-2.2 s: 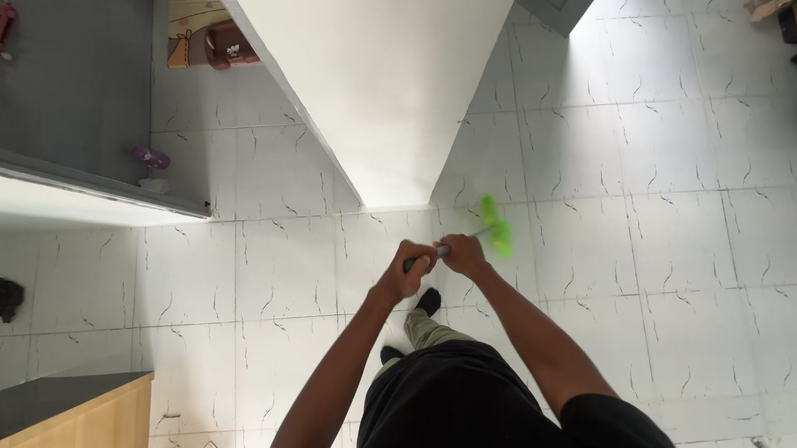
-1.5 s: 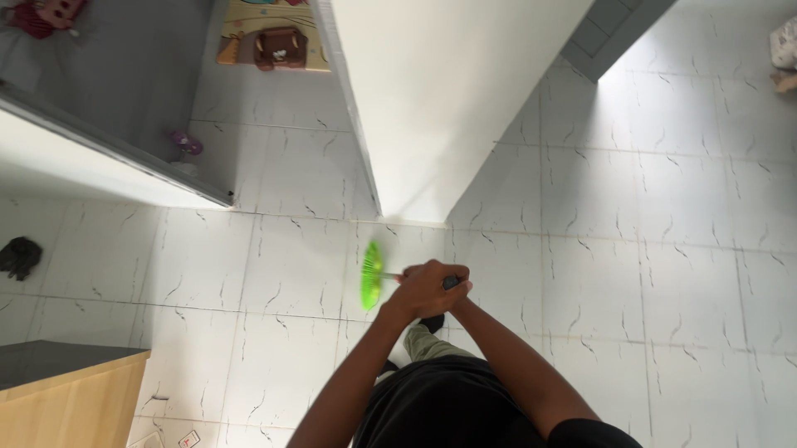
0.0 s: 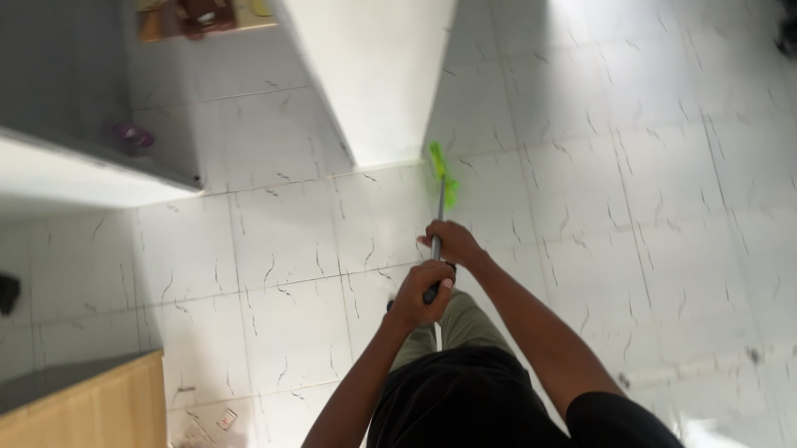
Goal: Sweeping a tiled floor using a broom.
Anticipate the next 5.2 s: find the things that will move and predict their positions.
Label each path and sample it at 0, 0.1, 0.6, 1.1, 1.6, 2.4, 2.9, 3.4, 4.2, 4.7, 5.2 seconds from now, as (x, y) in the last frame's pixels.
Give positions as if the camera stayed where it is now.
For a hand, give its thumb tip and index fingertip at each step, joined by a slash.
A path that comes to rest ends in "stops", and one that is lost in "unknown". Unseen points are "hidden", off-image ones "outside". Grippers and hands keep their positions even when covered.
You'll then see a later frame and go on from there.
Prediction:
green broom with gray handle: (441, 207) (457, 202) (538, 268) (502, 229) (550, 281) (586, 297) (628, 368) (716, 259) (689, 256) (739, 249) (712, 285)
left hand: (451, 281)/(451, 283) (463, 284)/(461, 283) (520, 278)/(501, 292) (521, 291)/(512, 293) (526, 292)/(527, 286) (660, 374)/(638, 368) (646, 352)/(643, 347) outside/(763, 338) (776, 282)/(746, 282) outside outside/(778, 306)
right hand: (419, 240)/(430, 242) (431, 232)/(445, 238) (497, 271)/(503, 275) (469, 239)/(481, 248) (497, 278)/(505, 285) (547, 296)/(549, 300) (576, 343)/(580, 342) (668, 257)/(658, 258) (615, 247)/(612, 253) (659, 246)/(653, 251) (637, 278)/(629, 280)

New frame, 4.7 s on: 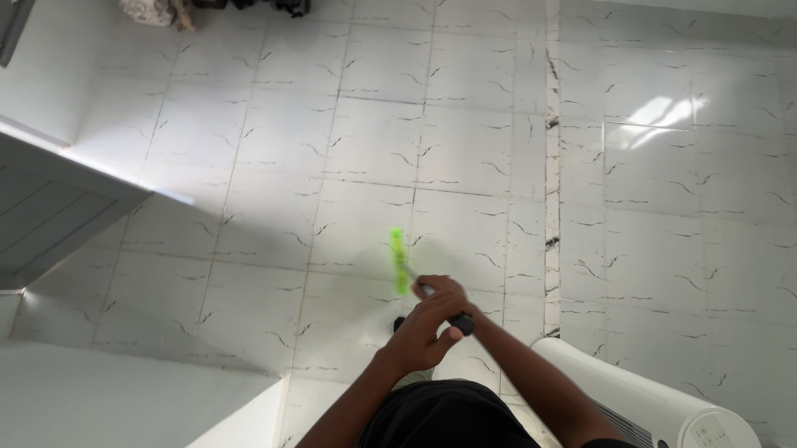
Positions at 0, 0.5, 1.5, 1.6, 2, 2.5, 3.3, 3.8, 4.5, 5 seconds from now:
green broom with gray handle: (417, 281) (455, 281) (455, 269) (429, 277) (380, 279) (506, 255) (492, 221) (529, 212) (509, 188) (507, 197)
left hand: (466, 329)/(468, 319) (463, 314)/(468, 311) (444, 306)/(456, 301) (462, 310)/(463, 305) (481, 317)/(474, 311) (475, 283)/(490, 285) (595, 225)/(573, 231) (564, 220)/(560, 223) (596, 227)/(577, 225) (558, 223)/(552, 231)
right hand: (413, 288)/(418, 287) (443, 299)/(446, 297) (436, 286)/(446, 288) (423, 293)/(425, 289) (397, 295)/(399, 284) (485, 278)/(483, 274) (493, 233)/(484, 237) (499, 255)/(498, 241) (495, 218)/(501, 219) (491, 225)/(494, 227)

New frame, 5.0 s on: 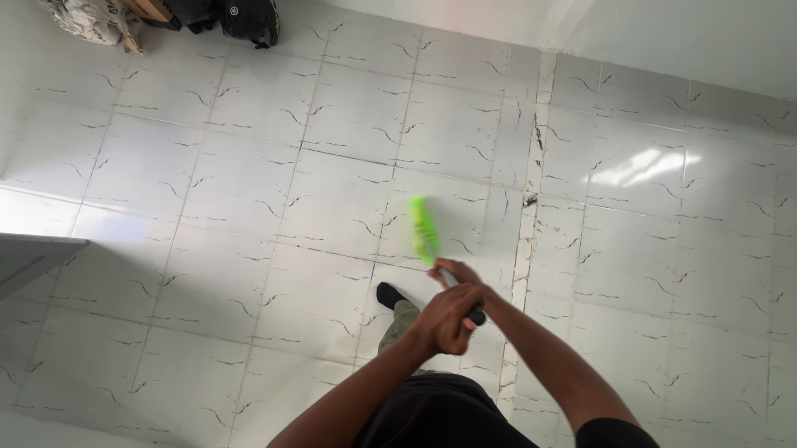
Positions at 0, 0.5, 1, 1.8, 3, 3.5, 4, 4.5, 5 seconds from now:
green broom with gray handle: (436, 258) (382, 237) (423, 239) (396, 210) (468, 168) (421, 152) (455, 116) (424, 135) (399, 81)
left hand: (472, 317)/(474, 311) (459, 291)/(455, 280) (392, 262)/(409, 265) (383, 235)/(399, 240) (446, 177)/(459, 189) (531, 173)/(514, 180) (496, 120)/(493, 135) (484, 130)/(478, 146) (474, 76)/(472, 98)
right hand: (429, 276)/(434, 276) (392, 256)/(397, 253) (409, 265)/(418, 264) (395, 243)/(397, 239) (448, 206)/(452, 205) (435, 189)/(432, 178) (438, 155)/(448, 158) (425, 169)/(425, 167) (420, 114)/(410, 105)

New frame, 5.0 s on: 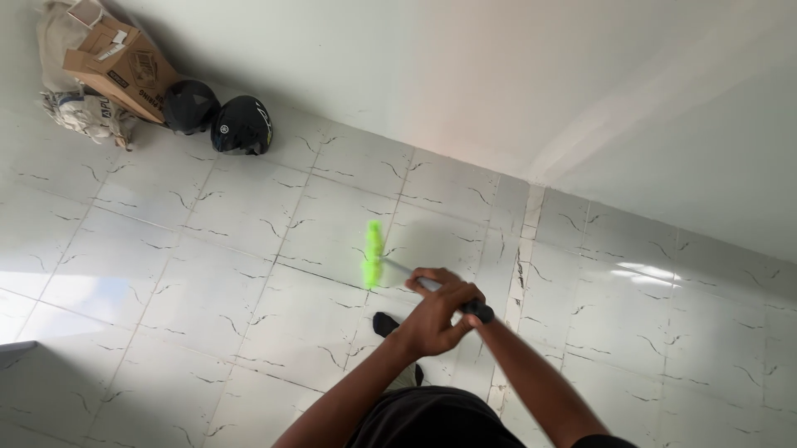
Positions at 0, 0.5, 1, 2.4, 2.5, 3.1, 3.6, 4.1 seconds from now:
green broom with gray handle: (402, 270) (440, 258) (360, 263) (427, 225) (448, 220) (395, 221) (434, 135) (385, 132)
left hand: (481, 319)/(480, 308) (427, 302)/(442, 296) (462, 310)/(459, 299) (437, 267)/(440, 265) (436, 272)/(441, 266) (515, 226)/(495, 228) (464, 165)/(462, 168) (482, 113)/(471, 120)
right hand: (424, 291)/(414, 275) (429, 284)/(436, 281) (383, 284)/(377, 273) (427, 255)/(426, 253) (436, 253)/(439, 251) (463, 245)/(417, 235) (431, 174)/(439, 170) (423, 147)/(406, 140)

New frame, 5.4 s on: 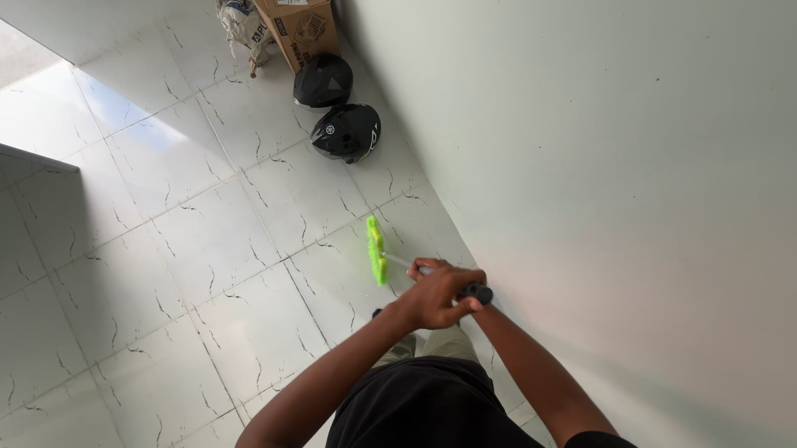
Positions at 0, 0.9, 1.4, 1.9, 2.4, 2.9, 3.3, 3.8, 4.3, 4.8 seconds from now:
green broom with gray handle: (403, 263) (393, 182) (414, 202) (322, 290) (354, 427) outside outside (402, 436) (331, 445) (342, 442)
left hand: (480, 304)/(474, 298) (516, 179)/(493, 194) (414, 190)/(433, 217) (399, 302)/(405, 300) (388, 416)/(370, 414) outside (441, 446)/outside (408, 392)/(402, 394) (348, 401)/(342, 399) (358, 380)/(353, 385)
right hand: (410, 273)/(411, 269) (407, 199)/(415, 207) (419, 244)/(414, 237) (361, 295)/(346, 286) (394, 392)/(353, 396) outside outside outside outside outside/(340, 433)

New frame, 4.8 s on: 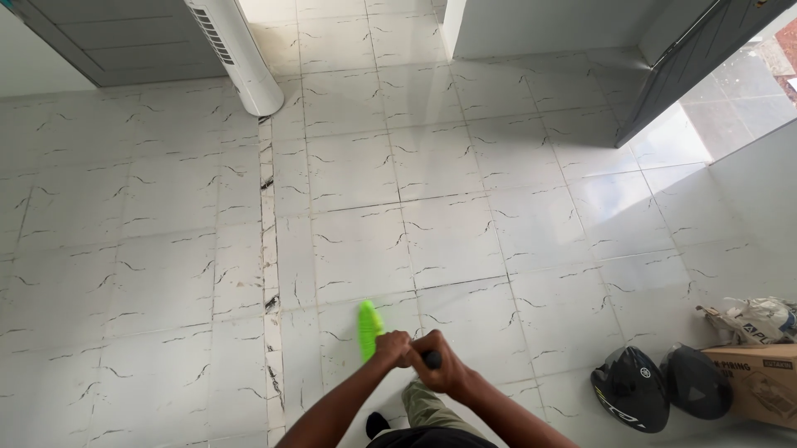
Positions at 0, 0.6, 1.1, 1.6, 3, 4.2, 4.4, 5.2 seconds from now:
green broom with gray handle: (384, 339) (428, 274) (406, 271) (458, 237) (361, 172) (384, 126) (393, 132) (404, 99)
left hand: (410, 357)/(405, 348) (428, 297)/(424, 295) (423, 296)/(418, 295) (449, 258)/(448, 249) (390, 203)/(385, 202) (407, 161)/(403, 164) (413, 165)/(410, 170) (425, 134)/(422, 130)
right hand: (407, 351)/(419, 361) (389, 294)/(413, 308) (417, 277)/(426, 281) (395, 269)/(415, 278) (375, 154)/(384, 162) (422, 94)/(434, 113) (420, 115)/(428, 128) (431, 76)/(435, 85)

